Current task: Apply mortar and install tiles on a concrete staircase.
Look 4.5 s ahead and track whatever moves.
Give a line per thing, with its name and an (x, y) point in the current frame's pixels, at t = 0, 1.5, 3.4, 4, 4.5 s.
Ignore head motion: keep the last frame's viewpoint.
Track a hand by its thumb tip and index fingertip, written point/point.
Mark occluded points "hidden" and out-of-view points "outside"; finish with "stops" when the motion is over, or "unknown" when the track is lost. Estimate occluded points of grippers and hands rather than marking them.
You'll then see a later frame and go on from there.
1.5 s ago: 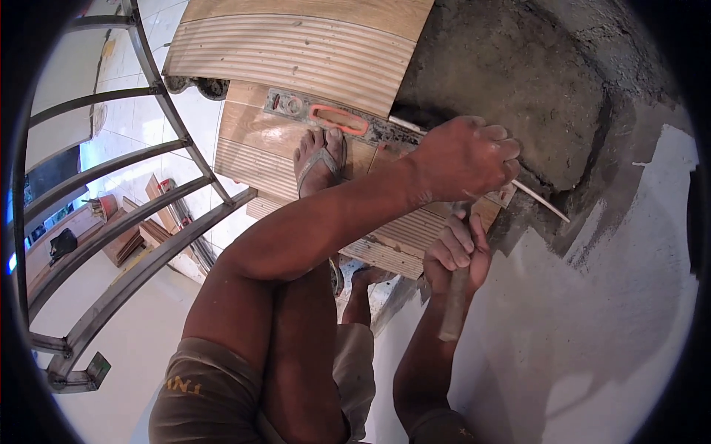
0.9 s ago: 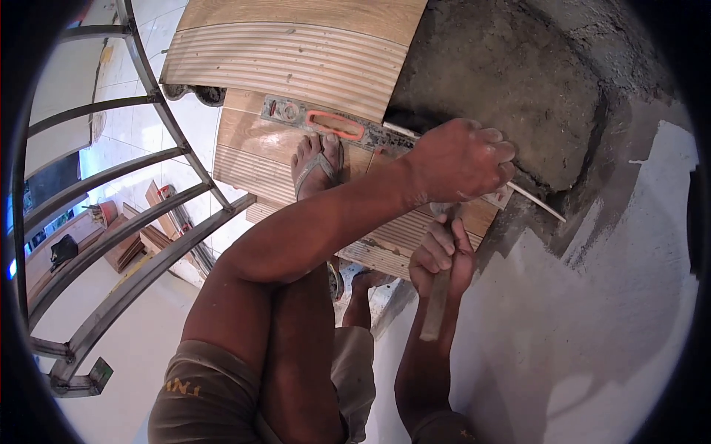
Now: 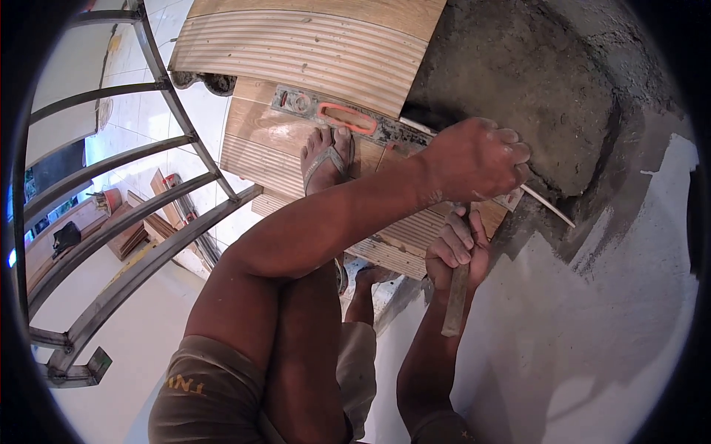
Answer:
rubber mallet with wooden handle: (462, 258) (475, 240) (466, 255) (463, 265) (467, 261)
left hand: (504, 182)/(502, 171) (501, 189)/(509, 172) (513, 189)/(511, 181) (515, 189)/(511, 179) (518, 195)/(512, 181)
right hand: (478, 212)/(466, 211) (486, 228)/(477, 224) (483, 227)/(475, 218) (482, 227)/(472, 217) (484, 233)/(474, 222)

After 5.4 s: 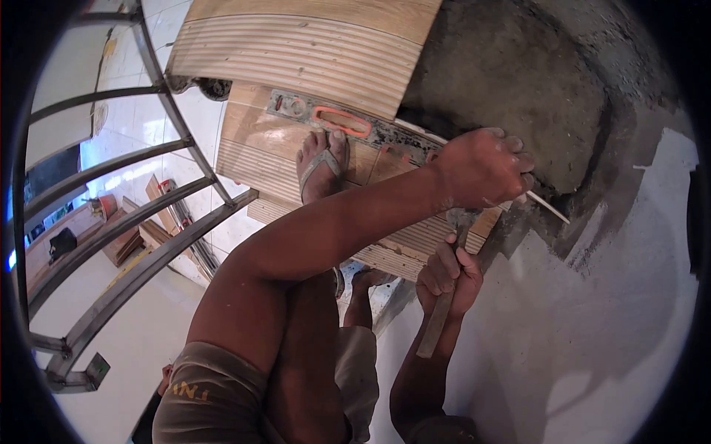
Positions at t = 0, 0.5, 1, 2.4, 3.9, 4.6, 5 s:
rubber mallet with wooden handle: (453, 261) (467, 244) (551, 259) (550, 253) (547, 262) (554, 263) (554, 260)
left hand: (512, 190)/(508, 180) (509, 194)/(507, 182) (468, 166)/(479, 144) (460, 164)/(469, 150) (509, 190)/(502, 181) stops
right hand: (464, 249)/(454, 236) (448, 260)/(441, 250) (526, 279)/(536, 262) (531, 272)/(532, 258) (530, 274)/(537, 257) (536, 274)/(542, 257) (537, 273)/(542, 254)

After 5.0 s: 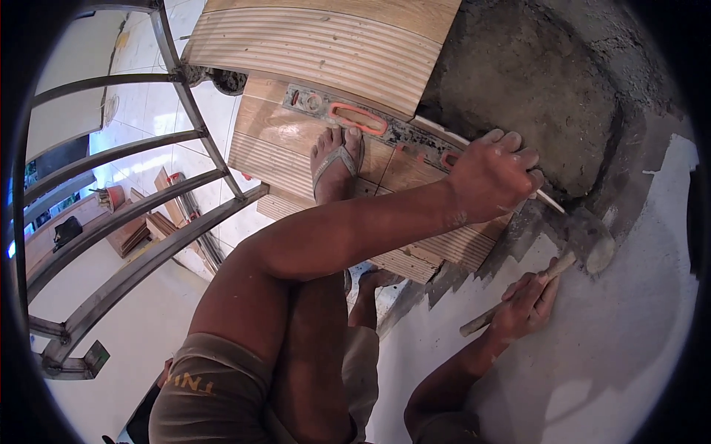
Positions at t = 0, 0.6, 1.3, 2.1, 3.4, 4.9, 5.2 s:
rubber mallet with wooden handle: (564, 263) (559, 262) (464, 265) (425, 265) (445, 222) hidden hidden
left hand: (526, 193)/(519, 182) (524, 193)/(520, 182) (474, 173)/(490, 148) (394, 119)/(421, 95) (284, 391)/(287, 384) (323, 387)/(323, 381) (322, 390)/(322, 384)
right hand: (548, 276)/(553, 257) (544, 279)/(548, 261) (450, 285)/(455, 279) (408, 285)/(410, 284) (432, 231)/(438, 233) unknown

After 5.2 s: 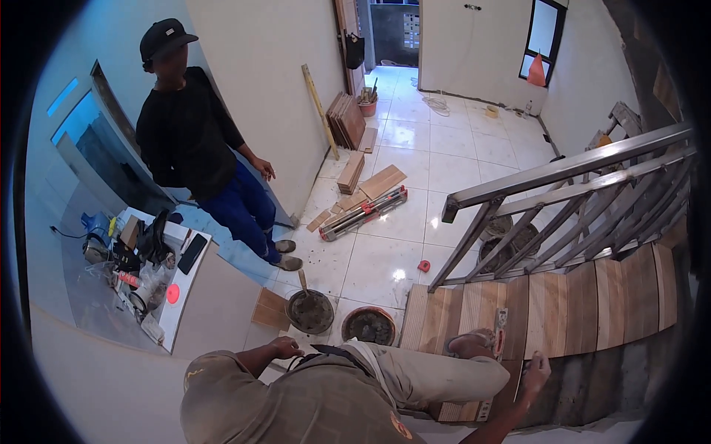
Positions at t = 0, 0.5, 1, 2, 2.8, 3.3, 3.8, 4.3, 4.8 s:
left hand: (304, 355)/(296, 350) (297, 350)/(291, 343) (321, 289)/(324, 290) (411, 296)/(415, 298) (475, 311)/(475, 310) (644, 287)/(645, 284) unknown
right hand: (538, 354)/(534, 355) (573, 373)/(572, 357) (478, 376)/(475, 379) (442, 387)/(438, 394) (440, 390)/(436, 395) (437, 388)/(434, 394) (439, 386)/(433, 391) (580, 382)/(590, 391) (593, 409)/(601, 428)

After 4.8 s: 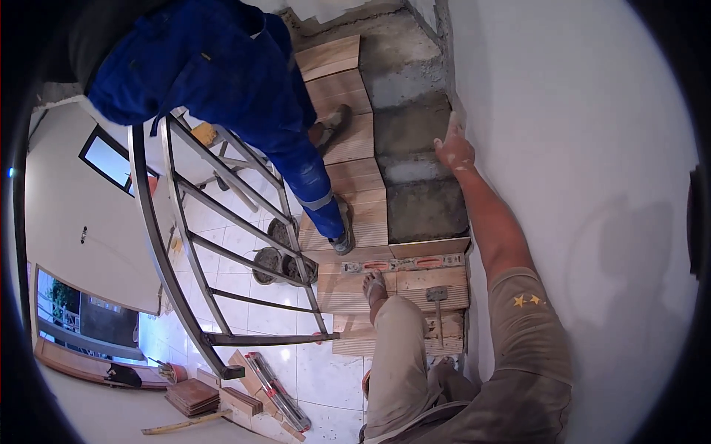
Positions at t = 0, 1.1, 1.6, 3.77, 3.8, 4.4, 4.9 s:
rubber mallet with wooden handle: (438, 305) (438, 305) (438, 305) (440, 312) (440, 312) (438, 292) (428, 275)
left hand: (339, 58)/(333, 55) (299, 226)/(298, 217) (308, 286)/(308, 279) (355, 307)/(351, 302) (361, 294)/(357, 287) (388, 255)/(387, 249) (387, 253)/(390, 242)
right hand: (439, 140)/(462, 116) (445, 315)/(448, 314) (402, 99)/(421, 85) (441, 347)/(443, 352) (442, 342)/(444, 347) (438, 312)/(443, 308) (434, 295)/(438, 289)

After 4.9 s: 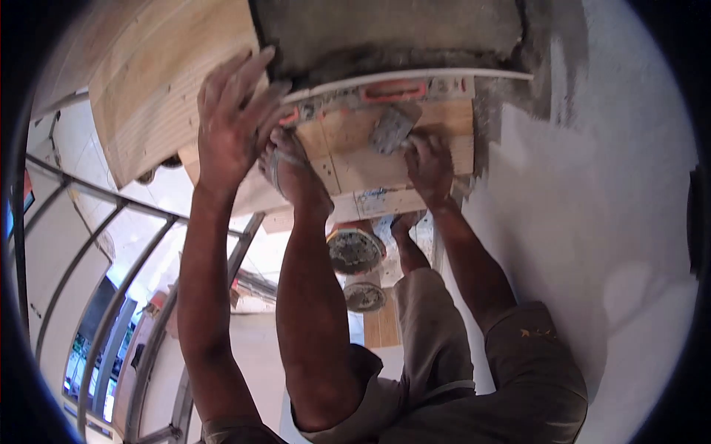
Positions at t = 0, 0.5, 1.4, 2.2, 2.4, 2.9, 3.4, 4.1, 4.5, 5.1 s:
orange bucket of mortar: (354, 250) (354, 250) (354, 250) (277, 355) (224, 373) (72, 108) (97, 83) (99, 68) stops
left hand: (284, 111)/(284, 81) (271, 187)/(255, 183) (350, 269)/(338, 266) outside/(262, 442) unknown
right hand: (407, 150)/(413, 137) (406, 219)/(408, 213) (438, 199)/(437, 200) (462, 128)/(463, 134) (470, 142)/(469, 146) (469, 178)/(465, 180) (452, 199)/(447, 202) (424, 212)/(427, 207) (448, 206)/(451, 202) (488, 226)/(495, 224)

